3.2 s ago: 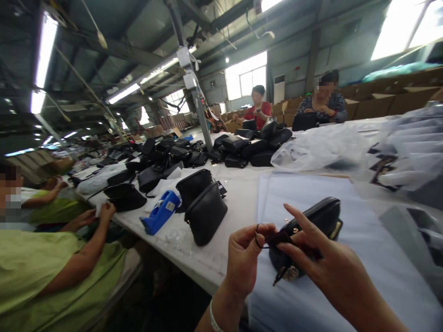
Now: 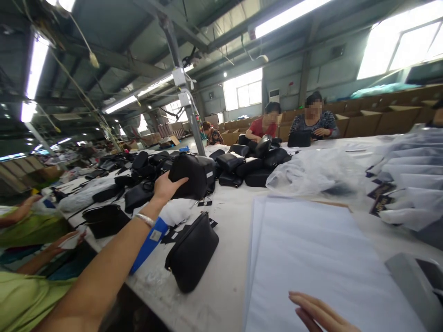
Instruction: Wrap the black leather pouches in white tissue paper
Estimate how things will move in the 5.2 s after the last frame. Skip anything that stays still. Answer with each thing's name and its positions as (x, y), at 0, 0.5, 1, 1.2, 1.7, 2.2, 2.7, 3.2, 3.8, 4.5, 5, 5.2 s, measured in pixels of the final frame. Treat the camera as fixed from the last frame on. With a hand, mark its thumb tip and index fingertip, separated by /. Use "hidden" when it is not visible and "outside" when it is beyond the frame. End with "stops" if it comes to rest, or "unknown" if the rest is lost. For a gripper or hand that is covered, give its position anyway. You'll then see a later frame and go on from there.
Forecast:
black leather pouch with hang tag: (189, 175) (320, 250) (403, 319) (377, 318) outside (330, 292) (326, 289) (339, 293) (356, 329) stops
white tissue paper sheet: (318, 267) (318, 267) (318, 267) (318, 267) (318, 267) (318, 267) (318, 267) (318, 267) (328, 260) (326, 255) (340, 285) (338, 317)
left hand: (189, 180)/(181, 176) (303, 274)/(283, 249) (318, 303)/(334, 279) (274, 272)/(306, 282) outside/(299, 292) (254, 281)/(271, 266) (259, 284)/(272, 271) (301, 282)/(284, 243) (290, 244)/(293, 242) (300, 225)/(298, 226) (296, 282)/(302, 284) outside

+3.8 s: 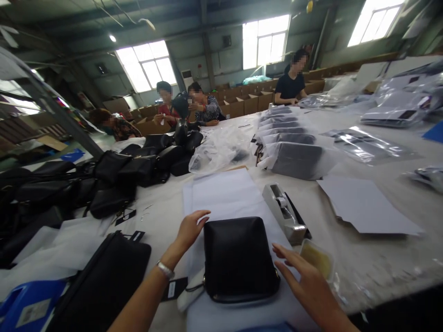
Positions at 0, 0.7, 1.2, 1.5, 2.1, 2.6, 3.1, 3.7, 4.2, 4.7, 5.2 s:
white tissue paper sheet: (232, 214) (233, 211) (232, 232) (236, 248) (235, 234) (233, 230) (240, 271) (242, 275) stops
left hand: (209, 217)/(212, 213) (216, 196)/(215, 197) (210, 248)/(214, 246) (220, 281)/(225, 282) (233, 274)/(233, 248) (234, 264)/(238, 251) (237, 279)/(241, 261) (238, 280)/(240, 260) stops
right hand: (277, 262)/(273, 245) (269, 231)/(262, 221) (259, 241)/(246, 233) (270, 261)/(255, 258) (265, 255)/(251, 246) (273, 251)/(257, 244) (278, 306)/(268, 286) (275, 313)/(276, 318) (274, 318)/(269, 320) outside/(264, 318) (281, 325)/(268, 313)

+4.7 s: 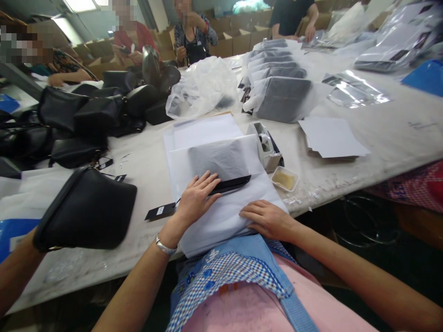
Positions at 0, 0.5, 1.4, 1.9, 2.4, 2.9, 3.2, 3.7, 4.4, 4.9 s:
white tissue paper sheet: (226, 199) (225, 197) (218, 176) (215, 168) (213, 174) (210, 171) (214, 170) (219, 165) stops
left hand: (220, 195)/(221, 180) (220, 194)/(221, 180) (220, 184)/(218, 169) (217, 194)/(212, 164) (184, 209)/(196, 190) (176, 183)/(179, 182) (179, 169)/(168, 153) (209, 169)/(208, 167) (206, 161)/(204, 161) (215, 172)/(220, 163)
right hand: (248, 227)/(239, 216) (252, 216)/(242, 212) (233, 171)/(229, 173) (223, 162)/(224, 162) (223, 162)/(223, 161) (222, 162)/(224, 162) (222, 162)/(224, 161) (234, 159)/(235, 159) (233, 155)/(236, 154) (243, 147)/(239, 143)

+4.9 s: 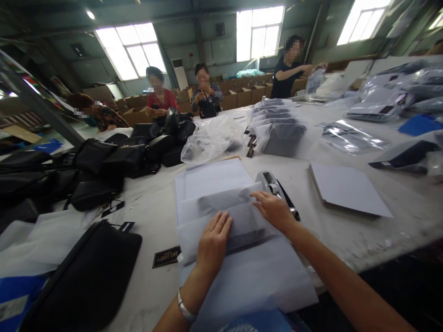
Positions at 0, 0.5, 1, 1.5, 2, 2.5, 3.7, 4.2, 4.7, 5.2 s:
white tissue paper sheet: (228, 221) (228, 222) (226, 223) (225, 221) (224, 219) (225, 220) (224, 223) (214, 222) (213, 223) (219, 223)
left hand: (226, 229)/(232, 218) (227, 231)/(233, 218) (227, 231)/(233, 218) (227, 231)/(233, 218) (226, 231)/(232, 217) (227, 230)/(232, 218) (227, 231)/(233, 219) (208, 222)/(215, 208) (208, 222)/(203, 199) (214, 216)/(217, 202)
right hand: (255, 202)/(251, 196) (284, 201)/(281, 204) (297, 224)/(294, 224) (314, 224)/(302, 220) (240, 209)/(247, 209) (264, 183)/(265, 178) (305, 223)/(301, 222) (241, 224)/(244, 224) (213, 218)/(211, 203) (239, 222)/(231, 206)

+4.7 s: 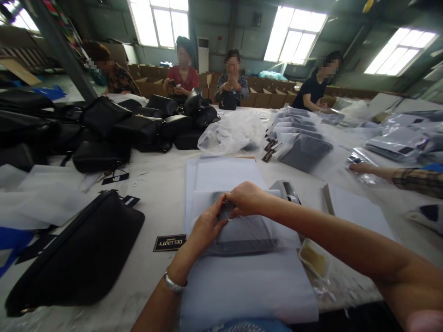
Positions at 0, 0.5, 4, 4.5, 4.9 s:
black leather pouch with hang tag: (242, 224) (249, 225) (302, 133) stops
black leather pouch with hang tag: (82, 253) (82, 253) (82, 253) (82, 253) (104, 243)
white tissue paper sheet: (241, 224) (251, 226) (301, 131) stops
left hand: (225, 219)/(224, 194) (236, 215)/(240, 201) unknown
right hand: (230, 216)/(229, 200) (261, 228)/(255, 209) (292, 154)/(289, 151) (299, 182)/(297, 186) unknown

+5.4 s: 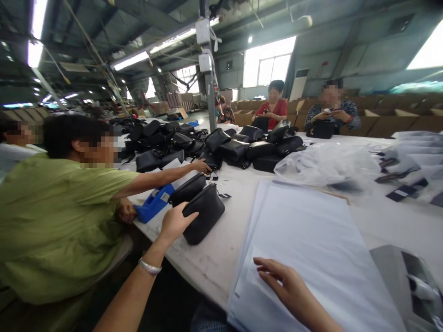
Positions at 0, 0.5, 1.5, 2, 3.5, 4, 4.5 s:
black leather pouch with hang tag: (204, 214) (255, 236) (305, 260) (297, 261) (302, 259) stops
left hand: (196, 211)/(190, 206) (236, 256)/(240, 240) (249, 232)/(245, 224) (243, 223)/(222, 201) (299, 270)/(312, 248) unknown
right hand: (259, 273)/(251, 262) (302, 253)/(296, 235) (338, 239)/(346, 234) (339, 251)/(353, 241) (394, 261)/(391, 264) (317, 203)/(317, 201) (322, 199)/(322, 200)

